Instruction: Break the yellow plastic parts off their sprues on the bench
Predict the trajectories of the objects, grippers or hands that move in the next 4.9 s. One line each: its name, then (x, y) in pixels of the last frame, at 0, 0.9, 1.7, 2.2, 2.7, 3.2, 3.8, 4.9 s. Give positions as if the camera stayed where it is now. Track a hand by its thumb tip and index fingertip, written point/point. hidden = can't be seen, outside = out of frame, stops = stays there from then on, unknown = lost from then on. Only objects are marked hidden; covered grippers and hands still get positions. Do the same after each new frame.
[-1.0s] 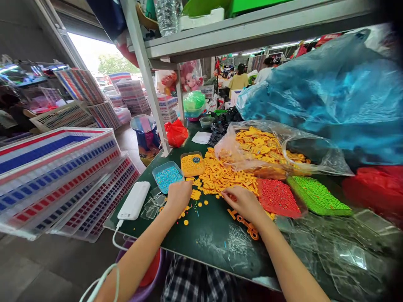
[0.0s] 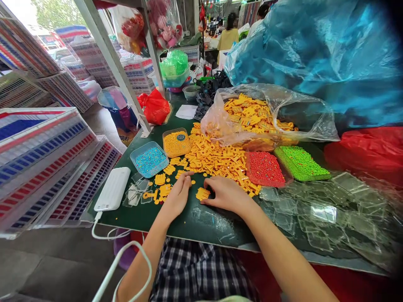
left hand: (189, 176)/(194, 174) (196, 186)/(195, 185) (184, 196)/(182, 192) (146, 145)/(146, 147) (161, 154)/(161, 159) (162, 156)/(163, 160) (162, 161)/(164, 159) (160, 157)/(159, 160)
right hand: (202, 203)/(207, 192) (202, 202)/(206, 193) (199, 202)/(203, 195) (202, 200)/(201, 193) (206, 198)/(204, 191) (205, 196)/(205, 190) (206, 195)/(206, 191) (207, 200)/(206, 190)

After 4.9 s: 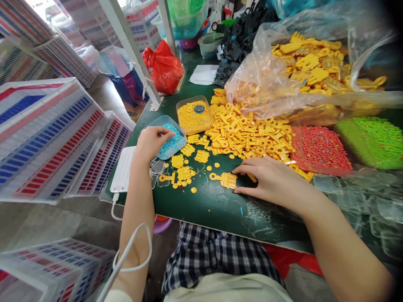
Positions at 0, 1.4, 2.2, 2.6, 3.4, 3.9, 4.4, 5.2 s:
left hand: (174, 133)/(172, 137) (236, 170)/(231, 174) (234, 170)/(228, 172) (204, 108)/(200, 116) (204, 124)/(196, 122) (204, 116)/(198, 116) (237, 176)/(234, 175) (235, 179)/(232, 176)
right hand: (235, 186)/(233, 174) (234, 186)/(236, 175) (232, 186)/(236, 177) (230, 183)/(236, 173) (247, 170)/(242, 165) (247, 168)/(244, 163) (236, 190)/(236, 174) (240, 189)/(238, 184)

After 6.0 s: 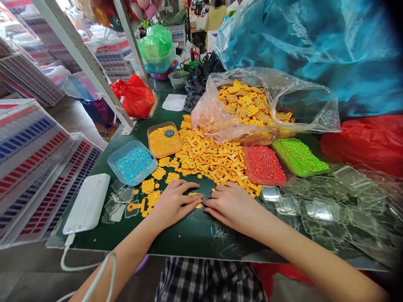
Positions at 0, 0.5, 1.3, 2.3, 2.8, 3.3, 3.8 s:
left hand: (200, 201)/(206, 198) (187, 179)/(191, 178) (262, 165)/(256, 164) (251, 165)/(241, 167) (200, 198)/(198, 200) (200, 198)/(198, 198) (203, 203)/(205, 202)
right hand: (206, 208)/(210, 210) (208, 207)/(204, 199) (207, 225)/(207, 226) (213, 216)/(216, 219) (207, 209)/(207, 206) (207, 211)/(208, 208) (208, 214)/(212, 214)

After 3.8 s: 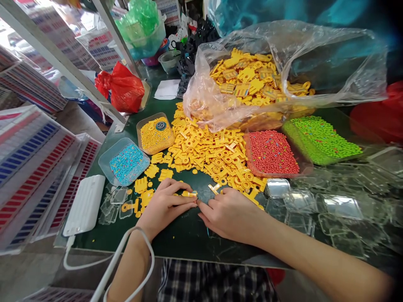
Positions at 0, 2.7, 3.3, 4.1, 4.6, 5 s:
left hand: (195, 203)/(199, 201) (356, 137)/(344, 136) (185, 200)/(187, 200) (190, 205)/(196, 202) stops
right hand: (203, 213)/(208, 213) (193, 259)/(212, 247) (191, 213)/(193, 193) (191, 209)/(199, 208) (193, 208)/(200, 207) (194, 207)/(202, 205)

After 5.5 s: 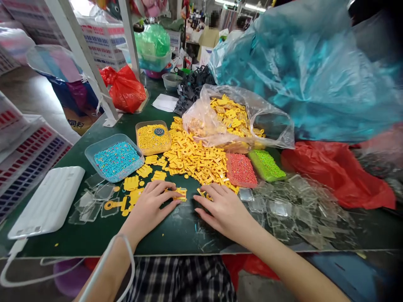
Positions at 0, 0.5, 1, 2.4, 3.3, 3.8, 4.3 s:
yellow plastic toy frame with ring handle: (181, 194) (179, 196) (177, 201) (178, 195) (178, 196) (186, 199) hidden
clear plastic cover: hidden hidden (207, 212) (180, 195) (180, 195) (189, 199) hidden
left hand: (179, 198)/(180, 197) (178, 201)/(179, 200) (186, 213)/(189, 194) (180, 204)/(178, 189) (176, 203)/(176, 193) (181, 200)/(184, 186) (170, 182)/(175, 168)
right hand: (197, 206)/(196, 200) (245, 199)/(244, 191) (213, 206)/(210, 208) (186, 201)/(184, 188) (182, 201)/(183, 193) (185, 191)/(185, 186) unknown

